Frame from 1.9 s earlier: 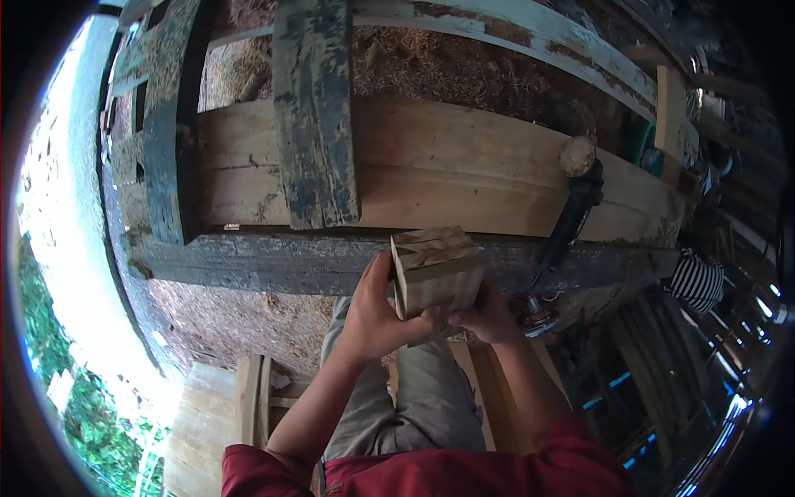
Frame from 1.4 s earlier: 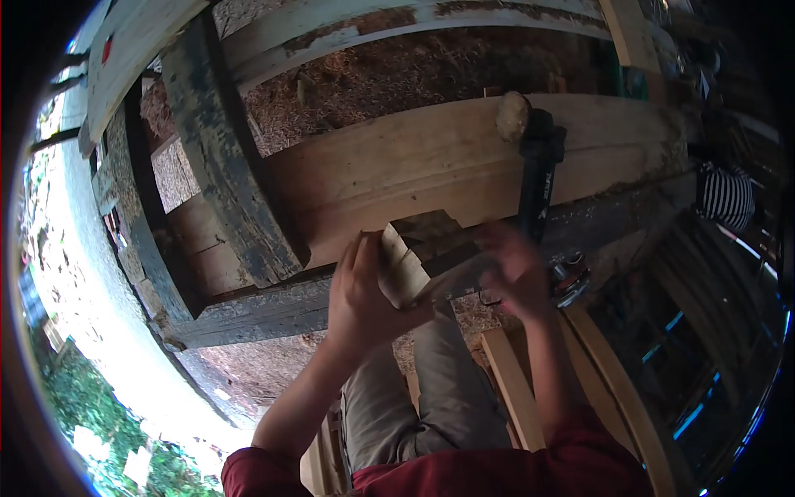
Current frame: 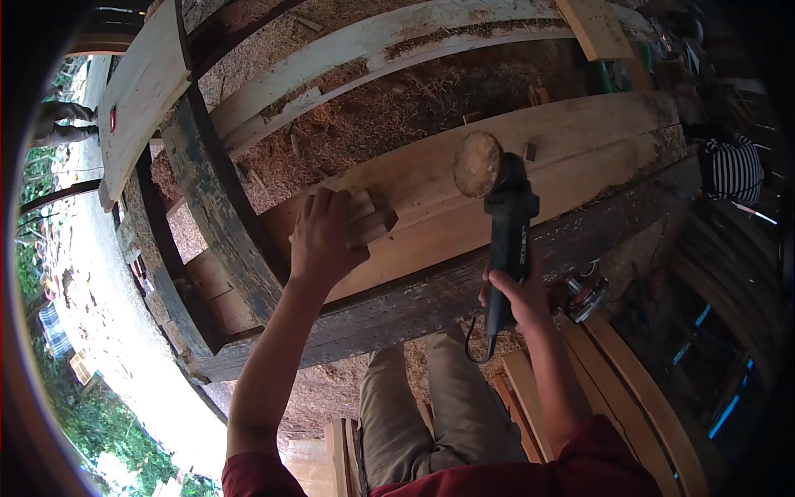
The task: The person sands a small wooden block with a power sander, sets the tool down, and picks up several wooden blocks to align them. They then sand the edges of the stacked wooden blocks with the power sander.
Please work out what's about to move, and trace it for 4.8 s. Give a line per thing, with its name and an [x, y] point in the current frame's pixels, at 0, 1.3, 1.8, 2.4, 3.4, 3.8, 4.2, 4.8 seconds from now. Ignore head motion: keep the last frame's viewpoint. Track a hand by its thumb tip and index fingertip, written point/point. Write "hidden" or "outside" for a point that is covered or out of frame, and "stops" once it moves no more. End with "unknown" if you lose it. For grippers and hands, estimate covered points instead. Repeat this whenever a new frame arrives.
stack of wooden blocks: [358, 220] [357, 342] [357, 305] [343, 223] [326, 231] [326, 231] [326, 231] [331, 223]
black power sander with round disc: [508, 232] [464, 271] [470, 262] [472, 260] [490, 242] [480, 258] [477, 255] [504, 271]
left hand: [357, 245]/[346, 198] [349, 364]/[334, 318] [352, 316]/[330, 280] [334, 222]/[317, 201] [444, 344]/[428, 324] [433, 344]/[421, 326] [397, 345]/[384, 320] [333, 235]/[316, 226]
right hand: [490, 273]/[508, 238] [502, 338]/[481, 250] [503, 276]/[469, 283] [505, 276]/[472, 285] [459, 277]/[462, 248] [443, 291]/[455, 257] [437, 290]/[452, 260] [466, 300]/[484, 274]

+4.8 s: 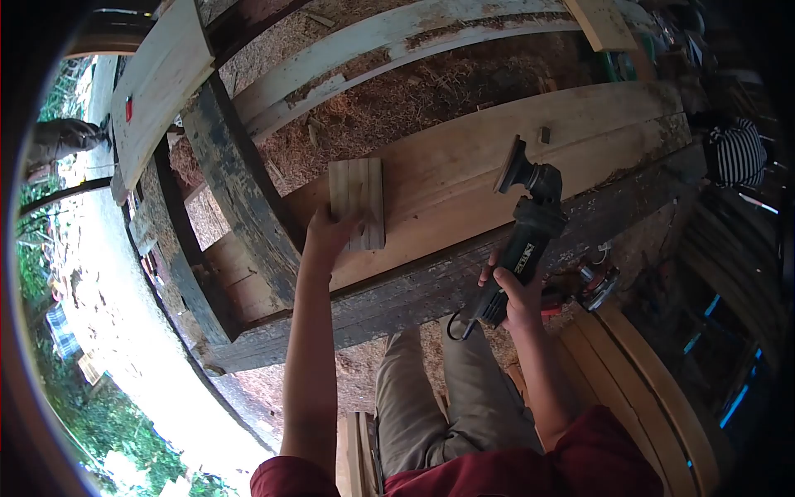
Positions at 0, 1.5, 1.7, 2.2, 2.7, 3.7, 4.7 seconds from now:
stack of wooden blocks: [356, 203] [402, 192] [398, 179] [394, 167] [399, 171] [397, 171] [407, 180]
black power sander with round disc: [528, 241] [556, 259] [558, 264] [563, 256] [573, 257] [549, 260] [536, 262]
left hand: [359, 213]/[340, 207] [406, 218]/[380, 185] [388, 202]/[375, 162] [389, 193]/[372, 153] [393, 194]/[378, 157] [395, 196]/[372, 159] [424, 200]/[381, 157]
right hand: [493, 270]/[508, 245] [526, 283]/[542, 262] [529, 286]/[546, 263] [533, 280]/[549, 259] [539, 282]/[556, 257] [519, 290]/[535, 262] [503, 297]/[521, 267]

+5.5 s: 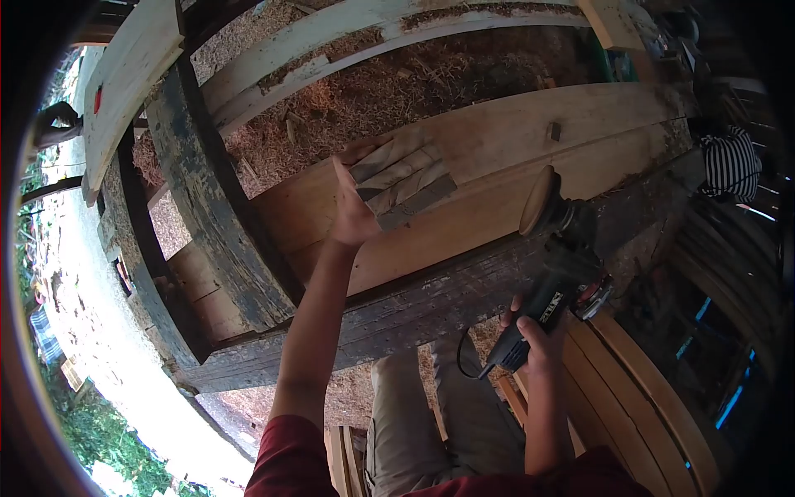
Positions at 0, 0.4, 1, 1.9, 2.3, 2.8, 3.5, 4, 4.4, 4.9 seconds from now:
stack of wooden blocks: [397, 178] [383, 145] [383, 174] [393, 303] [383, 294] [398, 294] [440, 326] [433, 308] stops
black power sander with round disc: [556, 281] [546, 301] [556, 342] [554, 370] [549, 374] [546, 385] [552, 401] [555, 399] [554, 402] [538, 384]
left hand: [417, 202]/[373, 150] [410, 186]/[363, 138] [413, 214]/[392, 170] [401, 315]/[407, 298] [394, 299]/[417, 306] [426, 318]/[422, 296] [413, 350]/[427, 327] [409, 331]/[420, 308] stops
right hand: [517, 320]/[537, 285] [504, 337]/[524, 305] [518, 371]/[535, 341] [524, 398]/[539, 372] [518, 400]/[535, 374] [516, 408]/[531, 383] [523, 423]/[537, 401] [528, 421]/[542, 400] [535, 430]/[541, 404] [517, 410]/[525, 388]

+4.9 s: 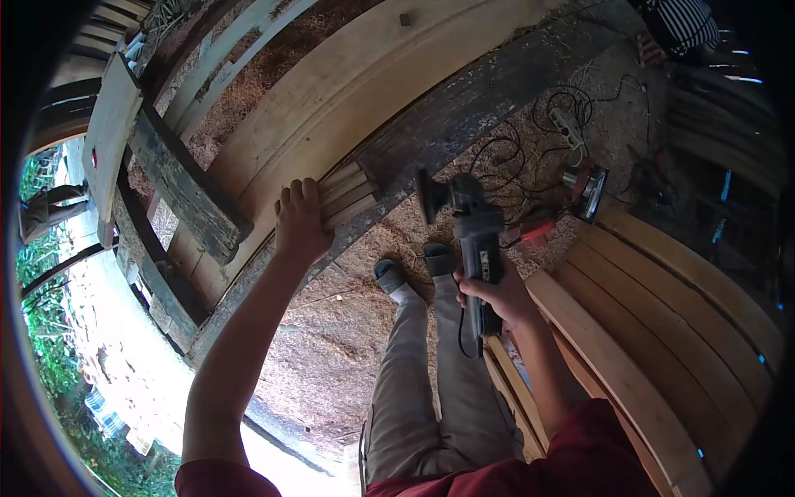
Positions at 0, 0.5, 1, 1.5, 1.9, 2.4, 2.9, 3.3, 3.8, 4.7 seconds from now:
black power sander with round disc: [478, 248] [446, 231] [443, 214] [443, 208] [445, 209] [445, 214] [443, 210] [445, 219] [455, 212] [461, 224]
left hand: [326, 227]/[313, 191] [326, 228]/[313, 191] [318, 223]/[311, 194] [315, 225]/[309, 194] [316, 224]/[310, 193] [316, 224]/[310, 194] [316, 222]/[309, 195] [323, 219]/[312, 190] [326, 201]/[319, 188] [332, 193]/[323, 174]
right hand: [460, 285]/[467, 259] [437, 270]/[441, 254] [437, 254]/[443, 237] [437, 250]/[442, 237] [440, 250]/[444, 235] [439, 250]/[445, 238] [439, 250]/[444, 246] [444, 253]/[446, 250] [457, 238]/[454, 226] [461, 242]/[457, 232]

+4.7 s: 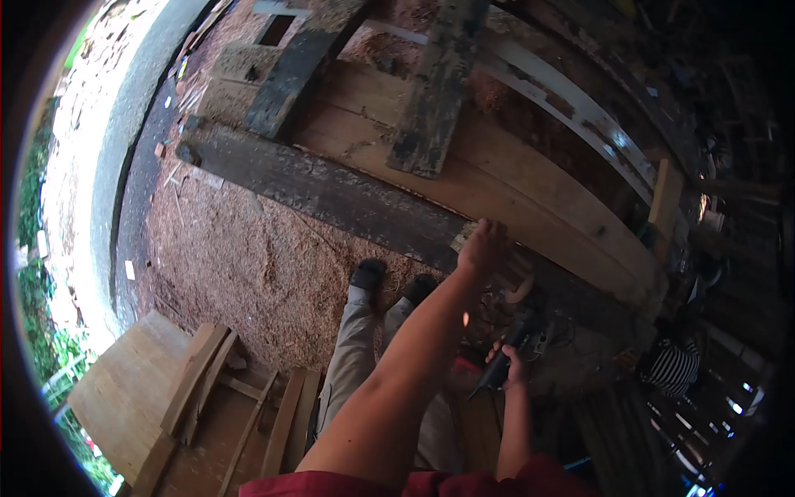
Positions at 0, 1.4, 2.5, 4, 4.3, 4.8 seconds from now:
left hand: [497, 250]/[505, 235] [477, 253]/[500, 240] stops

